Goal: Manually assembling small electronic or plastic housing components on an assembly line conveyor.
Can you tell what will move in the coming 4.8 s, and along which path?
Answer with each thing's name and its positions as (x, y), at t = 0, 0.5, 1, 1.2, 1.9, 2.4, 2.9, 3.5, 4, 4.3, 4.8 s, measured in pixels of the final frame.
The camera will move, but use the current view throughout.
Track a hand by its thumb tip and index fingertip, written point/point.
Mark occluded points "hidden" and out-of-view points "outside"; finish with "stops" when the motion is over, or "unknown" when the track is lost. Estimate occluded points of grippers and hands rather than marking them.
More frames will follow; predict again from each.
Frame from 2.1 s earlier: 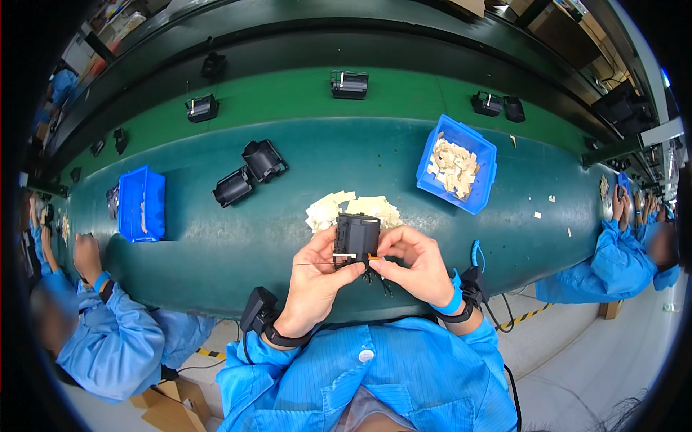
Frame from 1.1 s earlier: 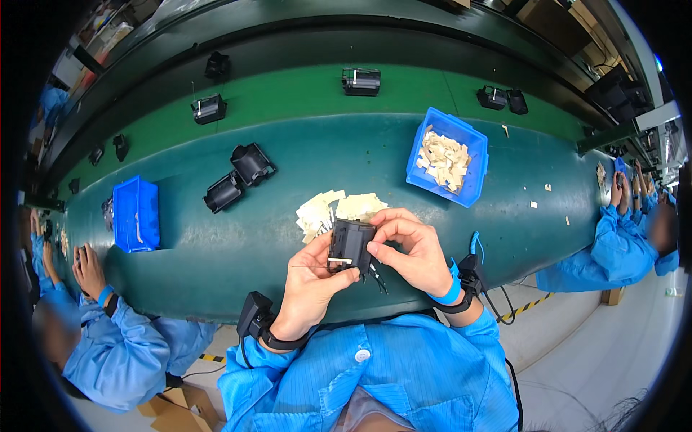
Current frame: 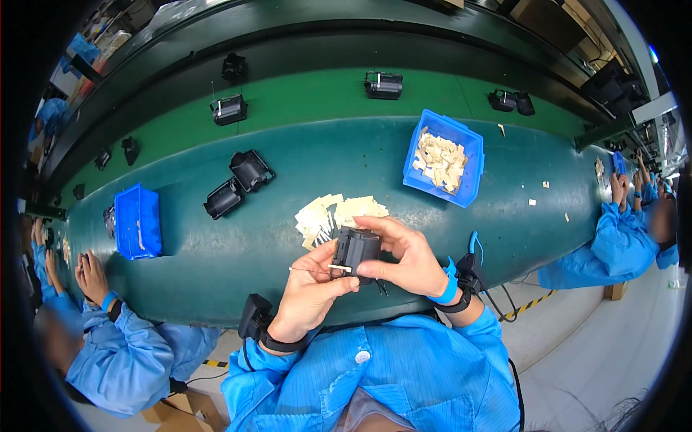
black plastic housing: (357, 253) (364, 221) (349, 244) (349, 244) (343, 237) (345, 238) (350, 246) (359, 263) (364, 257) (357, 265) (373, 289)
left hand: (355, 282)/(352, 238) (352, 257)/(330, 214) (347, 253)/(353, 232) (348, 255)/(354, 233) (346, 261)/(345, 238) (347, 260)/(346, 239) (344, 256)/(350, 240) (350, 257)/(359, 259) (360, 252)/(368, 251) (344, 252)/(356, 257) (355, 267)/(364, 274)
right hand: (361, 266)/(358, 219) (378, 226)/(377, 205) (378, 242)/(373, 224) (368, 248)/(363, 227) (363, 255)/(362, 243) (364, 256)/(363, 241) (366, 255)/(363, 249) (388, 278)/(383, 279) (387, 264)/(376, 261) (382, 279)/(378, 285) (404, 300)/(407, 307)

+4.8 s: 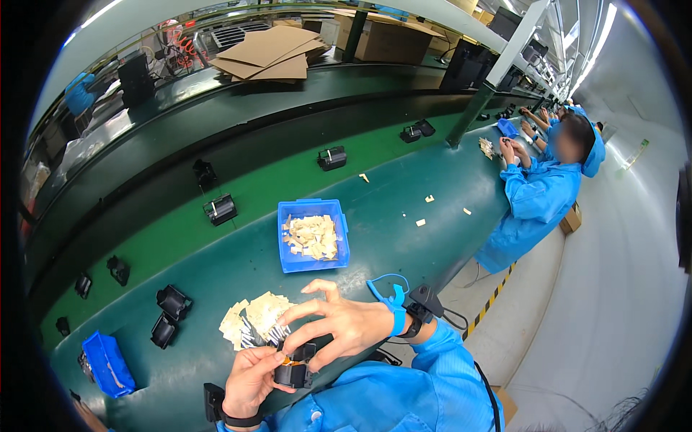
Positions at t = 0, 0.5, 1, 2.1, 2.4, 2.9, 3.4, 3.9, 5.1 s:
black plastic housing: (294, 364) (262, 321) (264, 318) (269, 327) (269, 328) (277, 330) (275, 340) (276, 344) (281, 342)
left hand: (275, 353)/(288, 355) (249, 330)/(261, 320) (254, 337)/(261, 322) (273, 345)/(252, 331) (265, 346)/(249, 333) (263, 351)/(250, 331) (268, 361)/(248, 331) (266, 360)/(250, 340) (269, 360)/(254, 336)
right hand: (318, 363)/(323, 367) (345, 255)/(347, 224) (283, 341)/(273, 310) (288, 345)/(277, 319) (288, 345)/(277, 320) (296, 339)/(280, 315) (299, 350)/(278, 323) (299, 352)/(279, 328) (304, 350)/(286, 321)

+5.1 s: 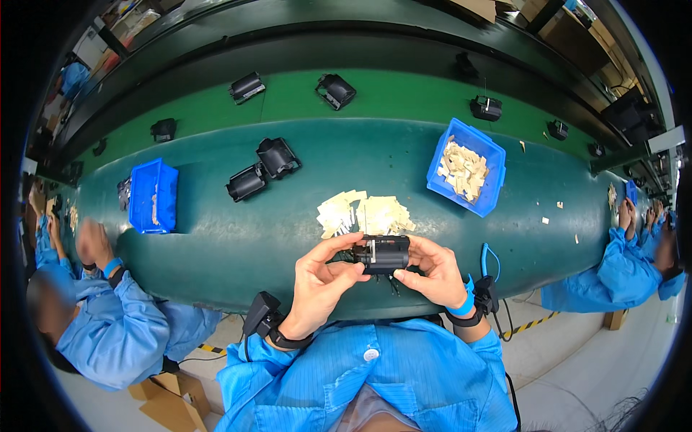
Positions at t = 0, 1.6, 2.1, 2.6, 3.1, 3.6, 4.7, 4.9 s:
black plastic housing: (382, 254) (370, 245) (368, 244) (372, 240) (372, 241) (386, 238) (547, 116) (547, 116)
black plastic housing: (336, 91) (336, 91) (336, 91) (336, 91) (336, 91) (336, 91) (445, 99) (445, 100)
left hand: (360, 266)/(358, 233) (352, 254)/(348, 218) (356, 259)/(348, 221) (356, 267)/(346, 219) (355, 267)/(346, 218) (363, 262)/(352, 220) (421, 109)/(430, 103) (427, 106)/(438, 101)
right hand: (396, 274)/(395, 235) (390, 260)/(385, 231) (388, 258)/(379, 233) (393, 258)/(389, 218) (395, 254)/(388, 224) (384, 262)/(396, 217) (510, 131)/(519, 114) (523, 149)/(528, 149)

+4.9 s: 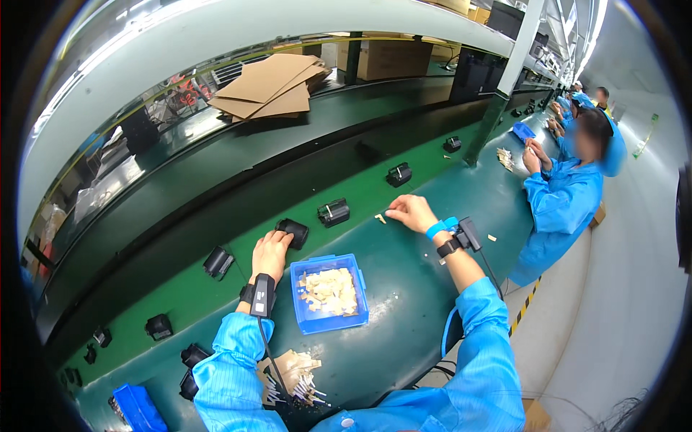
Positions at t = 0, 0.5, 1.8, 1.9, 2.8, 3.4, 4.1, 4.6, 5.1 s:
black plastic housing: (292, 233) (238, 295) (251, 333) (251, 333) (251, 333) (251, 333) (251, 333) (260, 327) (261, 336)
black plastic housing: (159, 326) (159, 326) (159, 326) (159, 326) (159, 326) (159, 326) (232, 282) (233, 308) (236, 341)
blue bin of paper scraps: (329, 293) (329, 293) (329, 293) (329, 293) (427, 385) (451, 378) (348, 285) stops
beige backing paper scraps: (442, 260) (442, 260) (380, 326) (391, 325) hidden hidden hidden hidden hidden
left hand: (284, 247)/(290, 235) (239, 318)/(241, 298) (308, 332)/(294, 314) (302, 311)/(286, 298) (403, 394)/(394, 386) (416, 388)/(413, 372) (225, 296)/(224, 281) (235, 330)/(227, 301) (241, 358)/(231, 333)
right hand: (388, 215)/(393, 209) (472, 226)/(475, 224) (396, 335)/(382, 311) (410, 337)/(397, 312) (398, 355)/(378, 339) (514, 305)/(498, 306) (293, 336)/(279, 328) (283, 333)/(272, 315) (296, 336)/(292, 331)

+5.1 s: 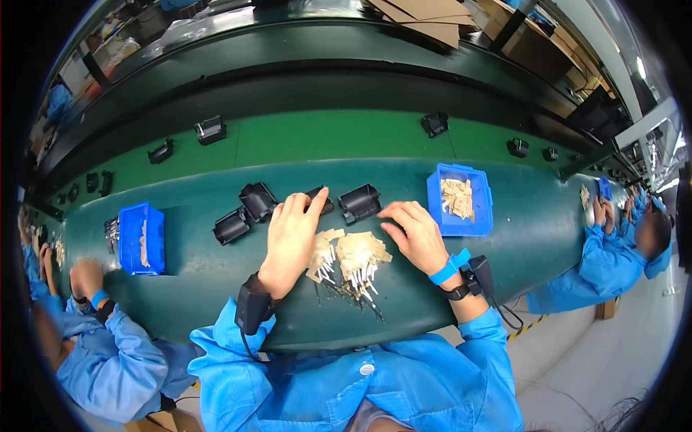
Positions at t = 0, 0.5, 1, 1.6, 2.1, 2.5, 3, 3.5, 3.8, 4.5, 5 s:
black plastic housing: (360, 203) (360, 203) (360, 203) (360, 203) (360, 203) (360, 203) (367, 201) (366, 246) (349, 263) stops
flexible circuit strip with wire: hidden (353, 260) (366, 264) (363, 267) (355, 252) (370, 274) (421, 243) (379, 275) (357, 279) stops
left hand: (313, 221)/(323, 190) (342, 270)/(343, 250) (355, 275)/(354, 258) (358, 274)/(360, 267) (339, 276)/(348, 261) (353, 299)/(365, 284) (360, 230)/(364, 209) (343, 245)/(357, 237) (335, 272)/(341, 252) (348, 292)/(339, 248) (361, 293)/(341, 251)
right hand: (389, 224)/(389, 217) (366, 266)/(370, 254) (377, 267)/(369, 251) (373, 272)/(373, 263) (459, 219)/(465, 217) (375, 287)/(374, 285) (431, 254)/(431, 249) (392, 283)/(394, 277) (373, 288)/(371, 283) stops

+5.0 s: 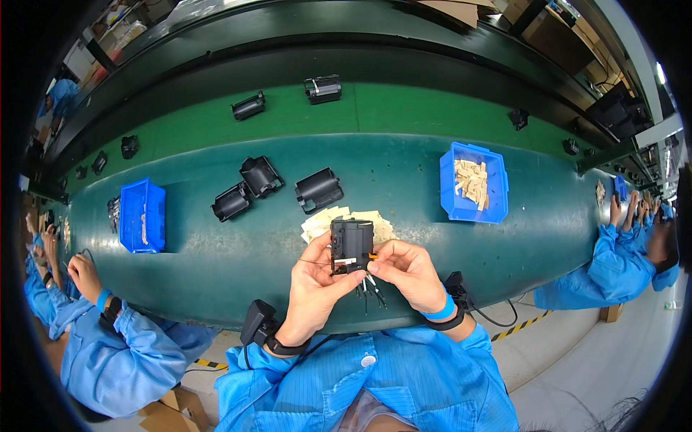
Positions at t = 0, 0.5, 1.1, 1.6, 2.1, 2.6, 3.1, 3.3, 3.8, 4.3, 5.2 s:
black plastic housing: (351, 245) (350, 245) (350, 248) (353, 251) (354, 253) (353, 254) (351, 255) (352, 254) (357, 253) (368, 226) (351, 252)
flexible circuit strip with wire: (358, 259) (357, 260) (352, 264) (349, 267) (349, 268) (349, 268) (347, 267) (347, 268) (346, 267) (363, 217) (361, 234)
left hand: (362, 275)/(344, 228) (361, 272)/(344, 231) (358, 272)/(342, 232) (360, 276)/(348, 237) (359, 279)/(351, 241) (359, 279)/(351, 241) (356, 280)/(349, 242) (356, 279)/(349, 242) (354, 278)/(353, 243) (346, 263)/(333, 223) (351, 259)/(355, 242)
right hand: (372, 268)/(377, 267) (370, 267)/(374, 266) (367, 274)/(371, 269) (374, 263)/(380, 255) (374, 259)/(376, 256) (373, 259)/(376, 256) (370, 260)/(373, 256) (370, 258)/(373, 255) (361, 260)/(371, 230) (373, 243)/(374, 221) (367, 252)/(366, 235)

